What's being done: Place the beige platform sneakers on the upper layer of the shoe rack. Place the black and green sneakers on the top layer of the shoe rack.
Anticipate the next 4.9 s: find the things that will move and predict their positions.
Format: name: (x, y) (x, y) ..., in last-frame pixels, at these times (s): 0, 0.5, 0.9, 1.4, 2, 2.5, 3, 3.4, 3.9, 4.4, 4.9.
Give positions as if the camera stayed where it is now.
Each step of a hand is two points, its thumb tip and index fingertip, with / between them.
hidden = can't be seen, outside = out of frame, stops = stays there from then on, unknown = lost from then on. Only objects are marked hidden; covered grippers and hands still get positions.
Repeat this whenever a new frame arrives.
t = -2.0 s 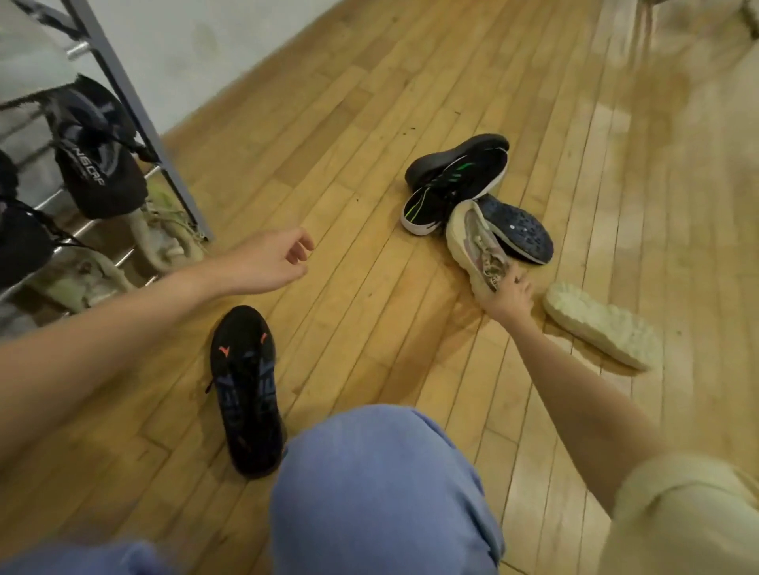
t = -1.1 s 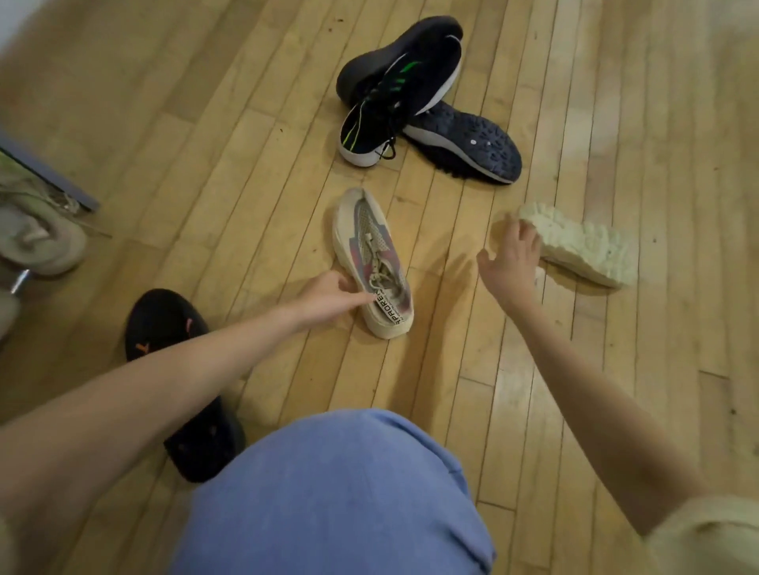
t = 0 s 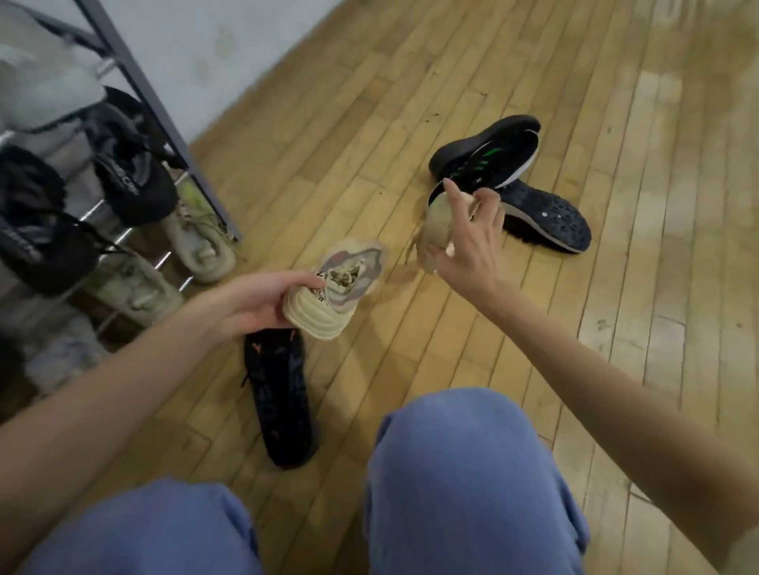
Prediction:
beige platform sneaker: (336, 288) (191, 240) outside outside outside outside outside stops
beige platform sneaker: (441, 229) (313, 226) (95, 310) outside outside outside outside stops
black and green sneaker: (544, 217) (544, 217) (544, 217) (544, 217) (544, 217) (544, 217) (544, 217) (544, 217) (544, 217) (528, 215) (522, 213)
black sneaker with orange marks: (280, 395) (280, 395) (280, 395) (280, 395) (280, 395) (280, 395) (280, 395) (280, 395) (280, 395) (373, 304) (376, 310)
left hand: (327, 286)/(332, 289) (133, 319)/(157, 284) outside outside outside outside outside (143, 409)/(115, 396) (314, 389)/(249, 350) (393, 324)/(354, 278) (393, 328)/(362, 287)
right hand: (432, 246)/(450, 182) (319, 249)/(371, 194) (128, 308)/(165, 224) outside outside outside outside (283, 316)/(284, 282) (427, 283)/(440, 269) (516, 232)/(539, 193) (539, 236)/(551, 215)

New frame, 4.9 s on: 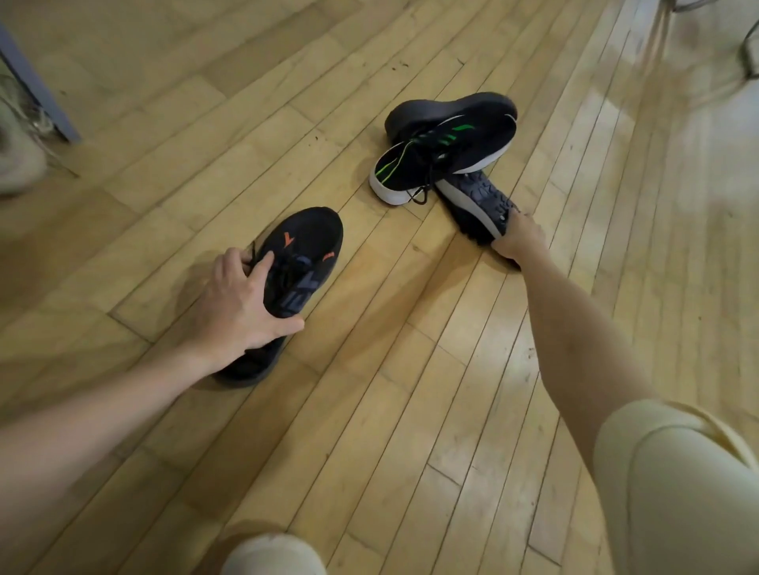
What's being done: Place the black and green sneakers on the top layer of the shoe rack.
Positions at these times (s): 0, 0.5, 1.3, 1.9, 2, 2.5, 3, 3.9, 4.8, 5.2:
black and green sneaker: (441, 154) (441, 154) (419, 194) (327, 174) (300, 158) (173, 207) outside hidden hidden hidden
black and green sneaker: (480, 211) (443, 272) (233, 220) (112, 310) (99, 335) (38, 393) (38, 393) (11, 262) hidden hidden
black sneaker with orange marks: (280, 294) (278, 297) (251, 314) stops
left hand: (298, 323)/(265, 258) (301, 314)/(264, 252) (159, 243)/(166, 256) (68, 375)/(74, 380) (78, 419)/(86, 420) outside/(14, 357) outside unknown
right hand: (492, 243)/(509, 221) (478, 282)/(479, 290) (386, 207)/(386, 150) (316, 211)/(316, 126) (292, 203)/(294, 105) (196, 259)/(109, 165) (85, 391)/(29, 313) outside/(108, 197) unknown

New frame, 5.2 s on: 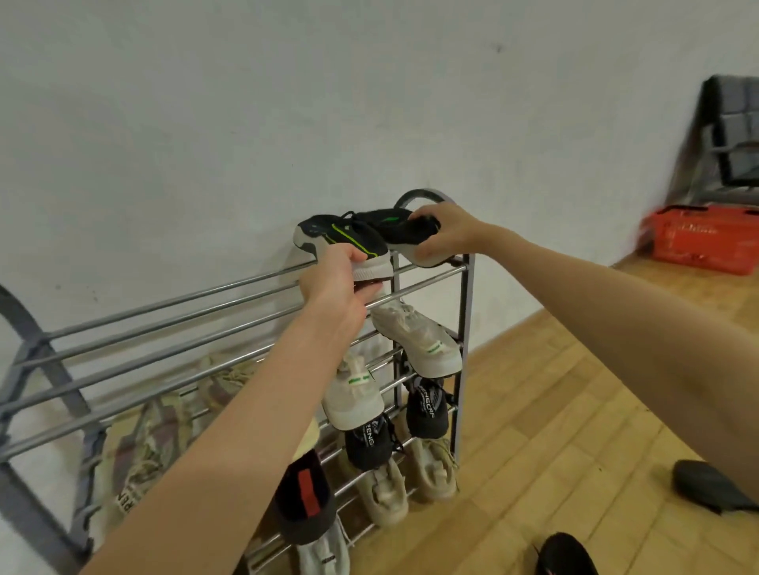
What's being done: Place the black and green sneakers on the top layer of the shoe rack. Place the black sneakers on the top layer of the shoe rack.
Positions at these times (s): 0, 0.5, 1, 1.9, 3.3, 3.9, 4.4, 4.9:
black and green sneaker: (344, 243) (362, 259) (367, 268) stops
black and green sneaker: (406, 232) (417, 248) (412, 261) stops
black sneaker with orange marks: (565, 557) (565, 557) (565, 557) outside (555, 554) (500, 321) (173, 297) (111, 344)
black sneaker with orange marks: (714, 487) (714, 487) (714, 487) (714, 487) (698, 551) (572, 283) (310, 242) (198, 286)
left hand: (369, 262)/(357, 255) (403, 271)/(392, 272) (488, 412)/(489, 411) outside (563, 571)/(527, 557) (489, 370)/(446, 355) (207, 294)/(170, 298) (124, 291)/(113, 288)
right hand: (415, 256)/(408, 234) (457, 260)/(443, 244) (559, 426)/(544, 389) (689, 505)/(664, 458) (669, 569)/outside (540, 353)/(584, 325) (318, 327)/(362, 259) (175, 312)/(229, 271)

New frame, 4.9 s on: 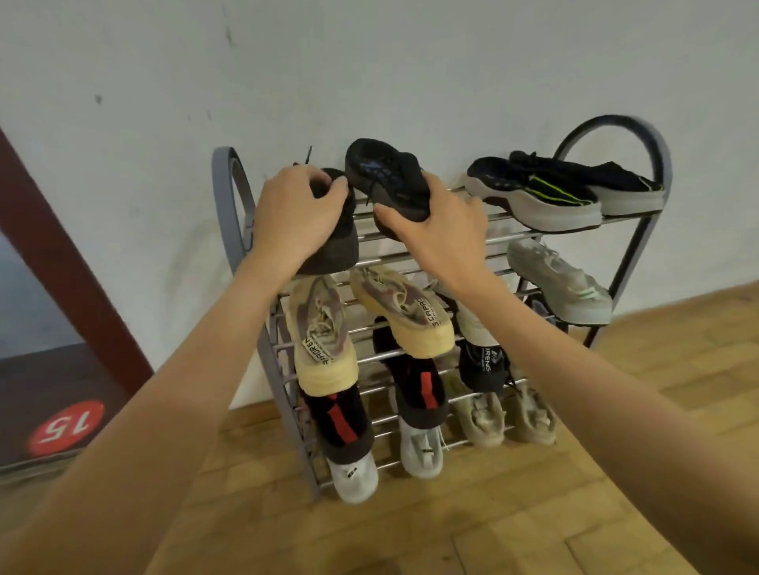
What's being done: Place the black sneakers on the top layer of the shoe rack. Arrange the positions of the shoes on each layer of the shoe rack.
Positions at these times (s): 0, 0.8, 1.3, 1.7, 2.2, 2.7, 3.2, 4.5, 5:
beige platform sneaker: (320, 334) (320, 334) (320, 334) (320, 334) (322, 324) (305, 313) (305, 314) (292, 323) (292, 323)
beige platform sneaker: (403, 308) (403, 308) (403, 308) (403, 308) (399, 305) (385, 300) (363, 307) (359, 312) (359, 312)
black sneaker with orange marks: (326, 219) (291, 220) (295, 220) (294, 224) (294, 224) (294, 224) (294, 224) (294, 224) hidden
black sneaker with orange marks: (389, 184) (355, 207) (362, 211) stops
white sneaker with green stripes: (471, 318) (471, 318) (471, 318) (471, 318) (471, 318) (471, 318) (471, 318) (481, 296) (537, 282)
left hand: (348, 174)/(331, 173) (326, 264)/(315, 231) (336, 263)/(308, 198) (364, 274)/(362, 247) (358, 381)/(336, 337) (345, 364)/(329, 323) (337, 381)/(328, 338) (514, 332)/(501, 309) (584, 312)/(562, 317)
right hand: (378, 200)/(412, 176) (338, 211)/(371, 197) (354, 221)/(370, 205) (445, 278)/(443, 257) (417, 355)/(425, 308) (396, 353)/(399, 320) (357, 365)/(362, 324) (586, 308)/(601, 287) (584, 316)/(598, 280)

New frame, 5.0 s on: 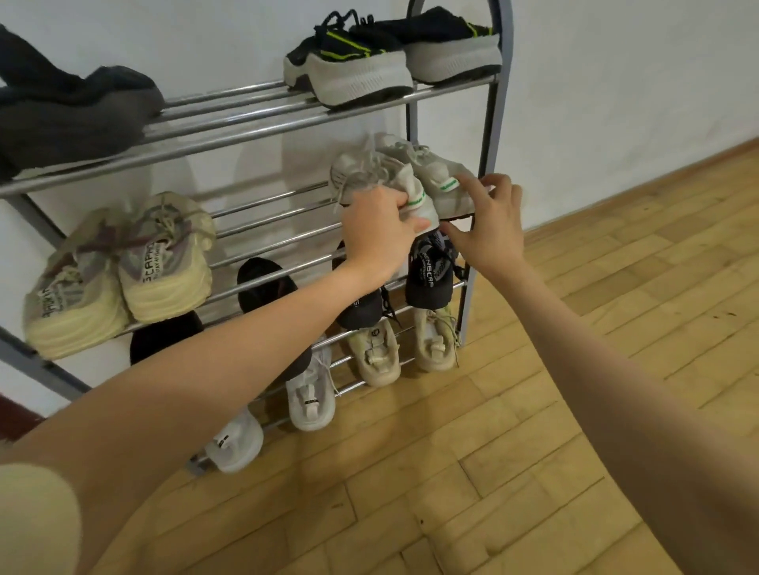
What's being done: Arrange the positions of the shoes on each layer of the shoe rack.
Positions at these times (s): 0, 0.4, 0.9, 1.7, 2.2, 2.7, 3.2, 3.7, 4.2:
white sneaker with green stripes: (429, 175) (435, 180) (433, 180) (451, 178) (451, 178) (451, 178) (451, 178) hidden hidden
black sneaker with white lettering: (359, 302) (359, 302) (359, 302) (361, 277) (359, 277) (363, 276) (376, 270) stops
black sneaker with white lettering: (431, 270) (431, 270) (431, 270) (432, 257) (420, 261) (413, 252) (415, 252) (429, 251) (429, 251)
left hand: (431, 216)/(409, 227) (425, 216)/(407, 208) (422, 210)/(399, 202) (376, 324)/(357, 275) (373, 320)/(356, 283) (384, 316)/(361, 286) (400, 309)/(388, 275) (389, 377)/(396, 358) (380, 382)/(376, 364)
right hand: (447, 224)/(458, 178) (459, 230)/(461, 176) (452, 219)/(460, 174) (406, 296)/(428, 255) (421, 308)/(432, 272) (420, 290)/(427, 252) (448, 286)/(431, 252) (437, 357)/(439, 327) (418, 360)/(427, 352)

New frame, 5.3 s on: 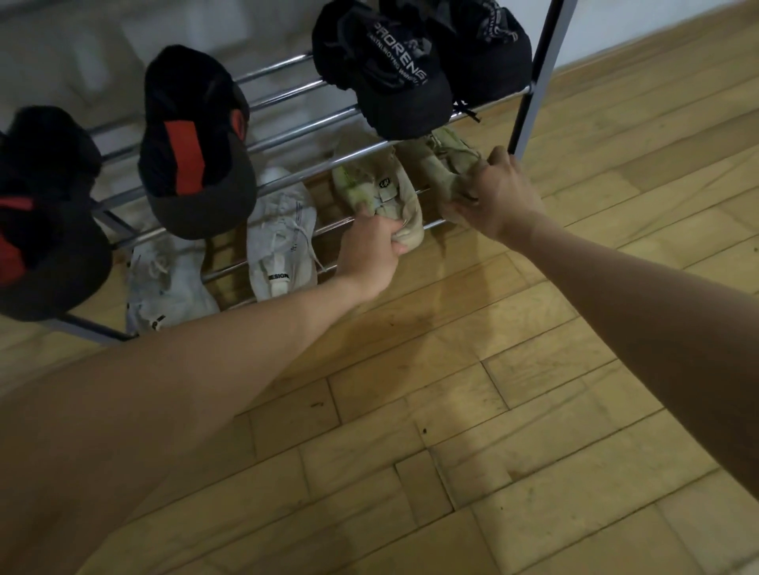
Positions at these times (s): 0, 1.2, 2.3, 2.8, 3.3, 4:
beige and lime sneaker: (379, 199) (355, 195) stops
beige and lime sneaker: (451, 166) (436, 183) stops
white sneaker with black tab: (166, 282) (125, 313) (107, 312) outside stops
white sneaker with black tab: (281, 237) (265, 255) (198, 271) (44, 313) stops
black sneaker with red stripe: (50, 213) (50, 213) (50, 213) outside (1, 209) (1, 190)
black sneaker with red stripe: (196, 142) (196, 142) (196, 142) (190, 136) (208, 134) (146, 140)
left hand: (403, 245)/(407, 225) (193, 358)/(166, 318) (154, 348)/(140, 307) (70, 248)/(12, 194) (87, 288)/(32, 246) (78, 266)/(32, 245)
right hand: (449, 203)/(475, 177) (246, 306)/(277, 236) (225, 309)/(230, 249) (169, 232)/(173, 155) (151, 219)/(199, 125) (72, 224)/(129, 126)

